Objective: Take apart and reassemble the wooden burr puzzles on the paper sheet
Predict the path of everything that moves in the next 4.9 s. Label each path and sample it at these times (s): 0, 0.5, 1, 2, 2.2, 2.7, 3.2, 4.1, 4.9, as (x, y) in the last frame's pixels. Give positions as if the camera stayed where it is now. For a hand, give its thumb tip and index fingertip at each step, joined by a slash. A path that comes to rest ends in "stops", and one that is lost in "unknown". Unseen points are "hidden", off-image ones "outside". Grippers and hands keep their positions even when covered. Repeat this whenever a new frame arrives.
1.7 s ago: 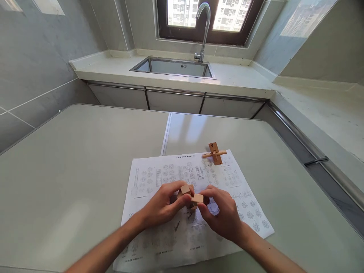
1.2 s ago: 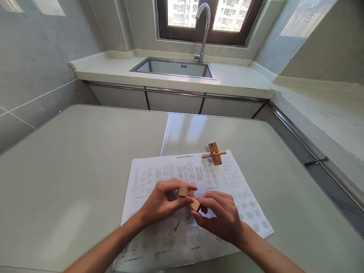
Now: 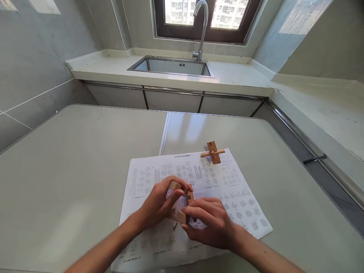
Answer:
light wooden notched bar: (175, 187) (175, 177) (183, 188) (186, 203) (173, 196) (145, 182) (136, 169) hidden (122, 162)
light wooden notched bar: (190, 199) (190, 196) (190, 196) (195, 198) (194, 196) (151, 174) (142, 166) hidden (128, 160)
light wooden notched bar: (180, 217) (207, 195) (208, 191) hidden hidden hidden hidden (136, 161) (135, 159)
left hand: (183, 188)/(186, 190) (177, 179)/(181, 166) (181, 190)/(190, 182) (197, 212)/(200, 190) (196, 202)/(196, 195) (153, 176)/(147, 178) (149, 168)/(145, 154) (147, 163)/(145, 152) (180, 177)/(182, 180)
right hand: (185, 219)/(185, 217) (209, 178)/(207, 186) (214, 169)/(209, 174) (201, 181)/(198, 181) (203, 182)/(200, 182) (204, 184)/(200, 185) (204, 186)/(200, 187) (203, 176)/(200, 179) (211, 149)/(204, 156)

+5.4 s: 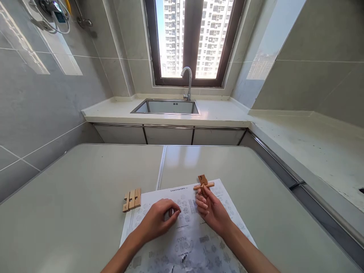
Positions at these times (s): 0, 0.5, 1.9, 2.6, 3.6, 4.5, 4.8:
brown flat wooden plate with notched slot: (204, 183) (189, 196) (186, 227) (185, 220) (182, 215) (176, 200) (185, 210)
brown flat wooden plate with notched slot: (204, 186) (190, 198) (189, 219) (188, 213) (187, 201) (190, 208) (180, 208)
brown flat wooden plate with closed slot: (204, 187) (192, 199) (179, 223) (177, 218) (177, 210) (171, 201) (179, 213)
left hand: (177, 213)/(180, 215) (178, 213)/(176, 193) (183, 249)/(185, 208) (186, 240)/(183, 207) (185, 229)/(182, 205) (168, 204)/(182, 201) (181, 227)/(190, 210)
right hand: (204, 186)/(201, 192) (193, 205)/(201, 222) (193, 218)/(198, 231) (191, 212)/(188, 216) (191, 211)/(188, 207) (193, 211)/(192, 197) (187, 228)/(184, 208)

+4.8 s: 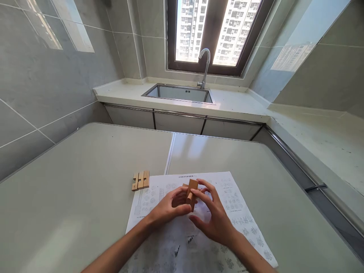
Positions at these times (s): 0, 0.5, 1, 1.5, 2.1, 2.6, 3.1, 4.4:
brown flat wooden plate with notched slot: (192, 194) (196, 198) (200, 202) (200, 207) (198, 215) (203, 230) (198, 184) (181, 191)
brown flat wooden plate with notched slot: (187, 187) (187, 187) (187, 187) (187, 187) (187, 187) (187, 187) (187, 187) (179, 203)
brown flat wooden plate with closed slot: (187, 196) (190, 202) (191, 210) (192, 210) (198, 203) (190, 194) (190, 205) (180, 211)
left hand: (192, 208)/(199, 194) (197, 221)/(203, 201) (194, 199)/(202, 204) (195, 202)/(203, 208) (190, 201)/(196, 202) (183, 194)/(188, 196) (185, 197)/(186, 202) (184, 217)/(182, 194)
right hand: (194, 211)/(193, 192) (197, 204)/(193, 193) (198, 205)/(191, 198) (197, 205)/(191, 205) (202, 206)/(189, 205) (204, 215)/(191, 213) (203, 187)/(201, 189) (227, 247)/(223, 224)

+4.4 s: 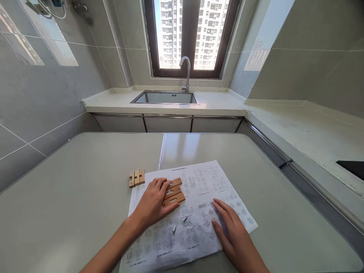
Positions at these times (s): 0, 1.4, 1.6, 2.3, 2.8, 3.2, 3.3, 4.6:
brown flat wooden plate with notched slot: (174, 184) (143, 190) stops
brown flat wooden plate with notched slot: (172, 192) (140, 199) stops
brown flat wooden plate with closed slot: (174, 200) (140, 209) stops
left hand: (178, 204)/(174, 184) (120, 198)/(119, 196) (123, 197)/(123, 196) (123, 198)/(126, 197) (121, 196)/(125, 196) (119, 199)/(124, 198) (119, 199)/(124, 199) (129, 188)/(121, 175)
right hand: (217, 223)/(212, 204) (223, 220)/(215, 217) (223, 219)/(216, 216) (224, 223)/(217, 219) (223, 226)/(216, 224) stops

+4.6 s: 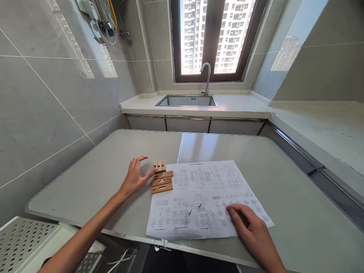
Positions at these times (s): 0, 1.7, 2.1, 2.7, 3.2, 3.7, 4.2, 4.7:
light wooden notched bar: (156, 167) hidden hidden hidden (204, 206) (203, 200) (194, 179) (188, 173)
light wooden notched bar: (160, 166) (160, 166) (159, 164) (199, 196) (210, 198) (208, 194) stops
light wooden notched bar: (164, 165) (163, 164) (161, 161) (205, 192) (215, 198) (214, 197) (216, 190) (208, 170)
left hand: (155, 169)/(149, 158) (163, 156)/(163, 150) (161, 149)/(158, 147) (206, 181)/(211, 183) (216, 190)/(220, 189) (207, 220)/(206, 191) (193, 168)/(201, 183) (190, 164)/(195, 173)
right hand: (232, 211)/(227, 211) (231, 209)/(227, 210) (232, 208)/(227, 209) (231, 208)/(226, 208) (230, 208)/(226, 208) (223, 207)/(221, 197) (214, 197)/(214, 183) (216, 167)/(202, 169)

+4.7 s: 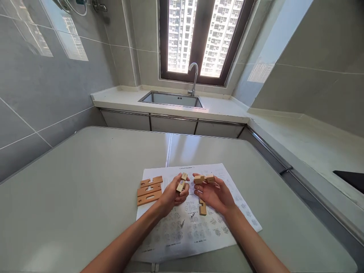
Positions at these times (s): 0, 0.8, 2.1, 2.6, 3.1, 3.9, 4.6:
light wooden notched bar: (182, 183) (184, 177) (186, 176) (187, 170) (192, 172) (189, 176) (189, 171)
light wooden notched bar: (204, 179) (204, 172) (198, 172) (198, 174) (193, 173) (193, 173) (185, 174)
left hand: (184, 173)/(190, 183) (187, 175)/(190, 172) (189, 178)/(187, 179) (188, 174)/(188, 182) (193, 177)/(192, 183) (193, 178)/(190, 185) (186, 173)/(185, 184)
right hand: (213, 176)/(197, 177) (212, 167)/(198, 169) (206, 173)/(196, 172) (206, 170)/(197, 178) (197, 177)/(198, 179) (193, 180)/(195, 179) (198, 177)/(197, 181)

